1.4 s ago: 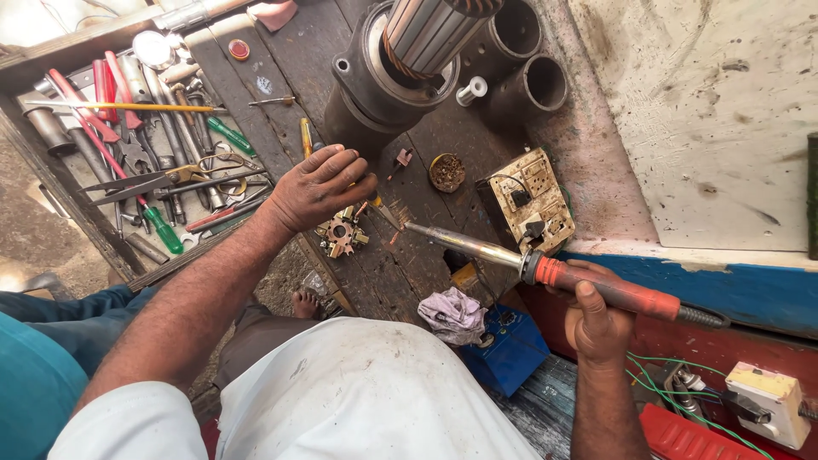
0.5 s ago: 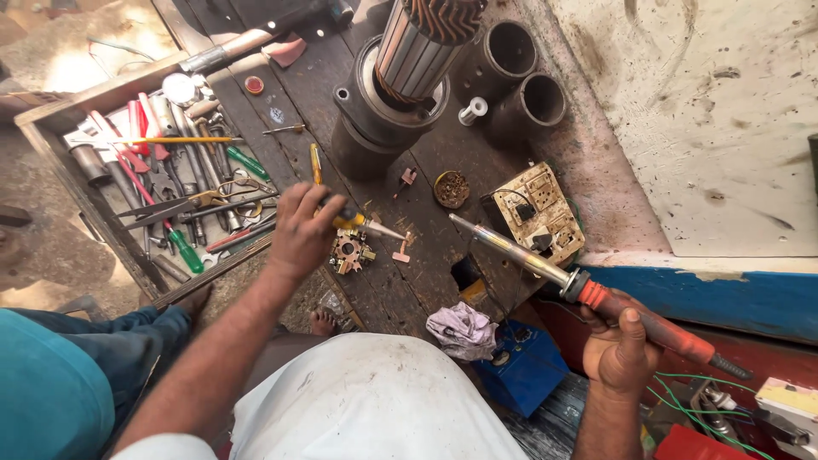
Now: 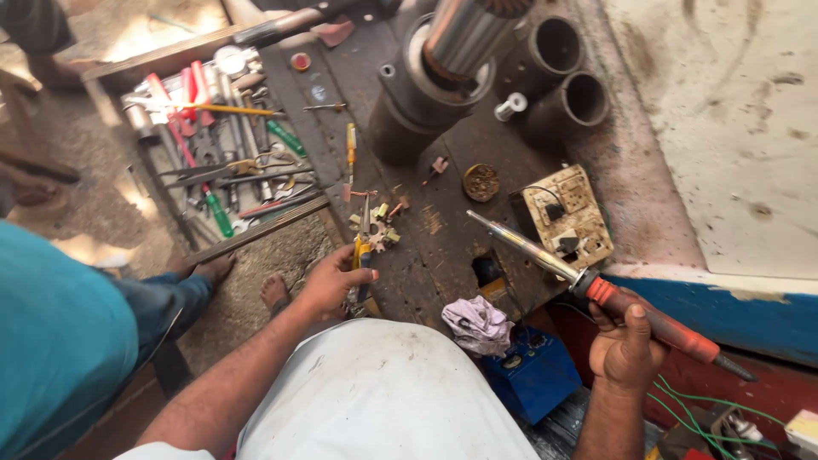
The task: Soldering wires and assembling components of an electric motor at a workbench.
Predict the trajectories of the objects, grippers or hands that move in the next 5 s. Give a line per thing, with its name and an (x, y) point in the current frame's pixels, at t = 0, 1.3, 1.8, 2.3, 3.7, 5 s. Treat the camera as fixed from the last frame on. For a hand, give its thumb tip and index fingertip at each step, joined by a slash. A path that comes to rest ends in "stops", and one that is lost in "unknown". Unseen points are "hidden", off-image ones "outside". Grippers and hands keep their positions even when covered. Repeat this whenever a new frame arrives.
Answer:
red-handled soldering iron: (597, 290) (555, 294) (547, 290) (552, 290) (550, 272) (612, 153)
yellow and grey needle-nose pliers: (363, 245) (342, 216) (360, 225) (372, 224) (344, 282) (327, 276)
carbon brush with copper lead: (350, 193) (310, 168) (353, 175) (383, 174) (322, 236) (289, 227)
left hand: (373, 276)/(366, 249) (360, 239)/(358, 225) (372, 254)/(365, 228) (375, 257)/(368, 223) (358, 310)/(357, 302) (344, 298)/(340, 281)
right hand: (636, 306)/(629, 294) (594, 306)/(587, 292) (583, 301)/(577, 289) (587, 302)/(579, 291) (589, 284)/(583, 272) (639, 174)/(615, 162)

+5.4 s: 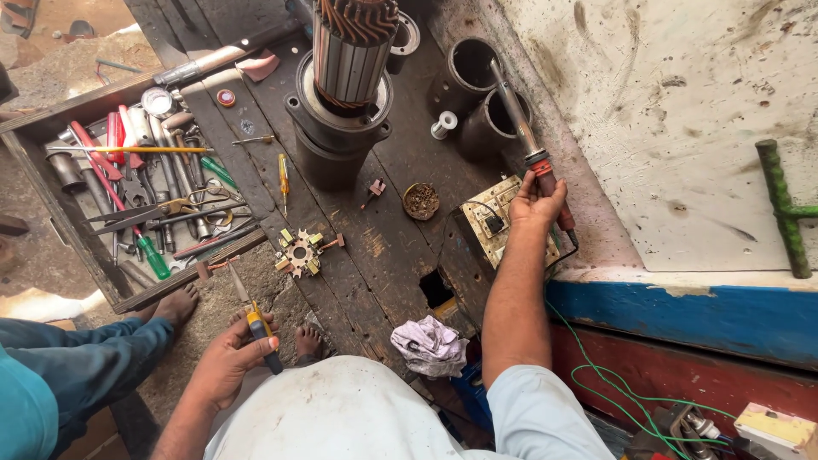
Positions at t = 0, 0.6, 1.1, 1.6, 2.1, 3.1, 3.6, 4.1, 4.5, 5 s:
red-handled soldering iron: (538, 162) (528, 171) (528, 171) (528, 171) (528, 171) (528, 171) (528, 171) (550, 169) (543, 165) (561, 207)
yellow and grey needle-nose pliers: (254, 318) (278, 310) (309, 290) (314, 308) (306, 312) (294, 318) stops
carbon brush with copper lead: (207, 270) (236, 263) (259, 250) (254, 280) (254, 280) (261, 285) (261, 278) (258, 275) (251, 280) (260, 282)
left hand: (273, 339)/(273, 321) (301, 345)/(296, 317) (329, 313)/(325, 296) (254, 295)/(245, 267) (248, 295)/(249, 269) (309, 337)/(317, 334) (306, 327)/(316, 322) (300, 329)/(309, 324) (295, 332)/(304, 326) (303, 333)/(312, 325)
right hand: (567, 180)/(544, 174) (517, 202)/(497, 199) (315, 324)/(314, 310) (320, 346)/(312, 335) (317, 351)/(307, 333) (306, 349)/(306, 342) (492, 268)/(447, 269) (582, 191)/(538, 188) (576, 180)/(555, 175) (597, 222)/(589, 206)

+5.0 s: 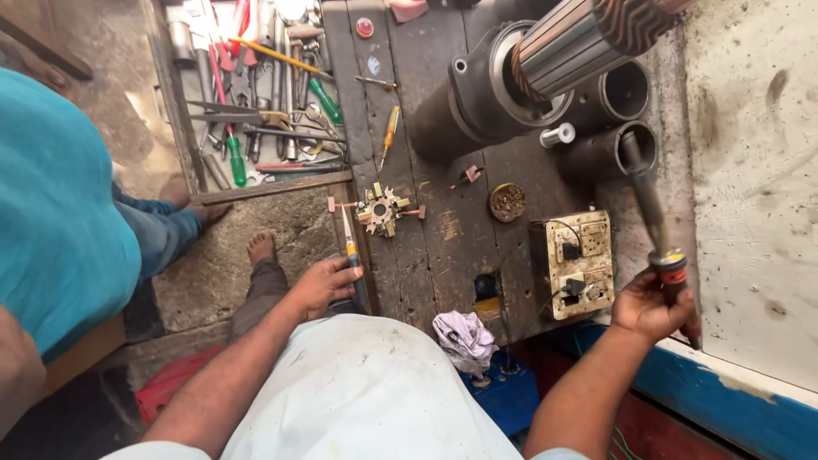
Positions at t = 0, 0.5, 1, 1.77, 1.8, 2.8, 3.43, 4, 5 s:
red-handled soldering iron: (667, 261) (562, 236) (494, 195) (475, 187) stops
yellow and grey needle-nose pliers: (351, 250) (356, 250) (357, 250) (344, 238) (342, 234) (338, 208) (335, 214) (343, 229) (355, 241)
carbon brush with copper lead: (334, 204) (339, 202) (342, 205) (318, 195) (314, 191) (300, 165) (297, 173) (313, 184) (332, 197)
left hand: (356, 271)/(363, 266) (360, 270)/(367, 264) (363, 271)/(367, 265) (353, 257)/(357, 251) (352, 253)/(357, 247) (345, 222)/(355, 215) (341, 229)/(351, 222) (347, 244)/(356, 239) (362, 259)/(367, 255)
right hand: (691, 290)/(683, 271) (595, 252)/(596, 231) (525, 200)/(522, 180) (500, 193)/(498, 173) (500, 193)/(498, 173) (496, 203)/(491, 176) (492, 191)/(489, 168) stops

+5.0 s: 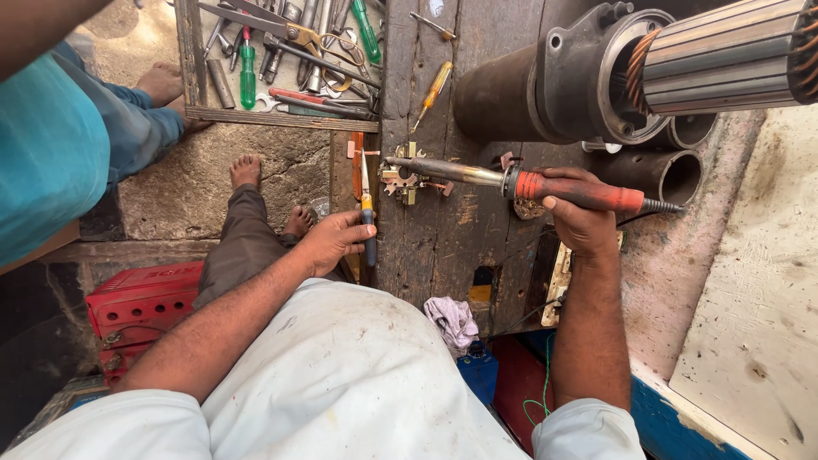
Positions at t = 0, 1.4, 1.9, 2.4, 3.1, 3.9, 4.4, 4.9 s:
red-handled soldering iron: (523, 184) (520, 186) (520, 186) (527, 187) (528, 187) (526, 188) (522, 199) (521, 201)
carbon brush with copper lead: (353, 149) (354, 154) (356, 153) (360, 154) (366, 153) stops
left hand: (371, 227)/(376, 223) (372, 230)/(377, 224) (373, 230)/(378, 224) (374, 232)/(379, 225) (376, 232)/(380, 226) (376, 231)/(380, 224) (378, 231)/(381, 225) (303, 194)/(325, 188)
right hand: (547, 202)/(548, 175) (547, 205)/(548, 175) (545, 205)/(548, 177) (553, 206)/(555, 176) (553, 206)/(556, 178) (550, 201)/(551, 178) (546, 216)/(547, 193) (543, 218)/(546, 195)

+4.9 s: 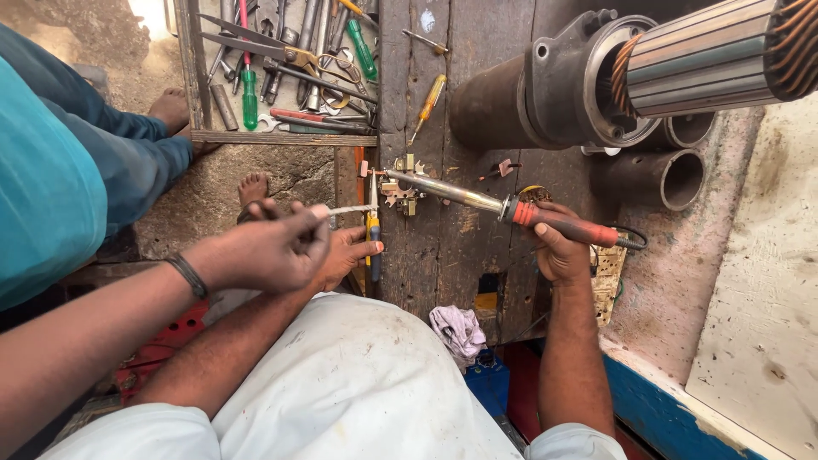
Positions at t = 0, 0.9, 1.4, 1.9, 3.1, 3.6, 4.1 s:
left hand: (302, 215)/(323, 209) (319, 199)/(322, 186) (358, 224)/(344, 219) (348, 225)/(335, 220) (347, 187)/(350, 183) (346, 188)/(346, 183) (340, 195)/(344, 184)
right hand: (541, 227)/(543, 204) (546, 229)/(545, 220) (538, 237)/(541, 221) (541, 232)/(540, 218) stops

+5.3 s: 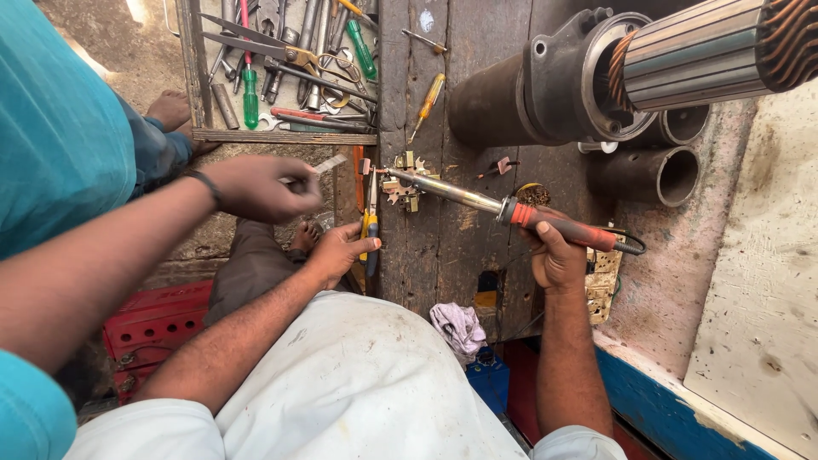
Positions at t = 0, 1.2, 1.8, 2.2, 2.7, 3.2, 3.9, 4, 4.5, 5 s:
red-handled soldering iron: (514, 212) (512, 221) (511, 220) (511, 222) (526, 218) (521, 215) (535, 230) (540, 235) (587, 267) (652, 278)
right hand: (542, 225)/(541, 211) (541, 231)/(539, 222) (539, 232)/(537, 222) (539, 233)/(538, 222) (557, 232)/(553, 222) (552, 229)/(551, 215) (571, 245)/(567, 231) (575, 253)/(572, 241) (628, 290)/(613, 280) (676, 312)/(660, 296)

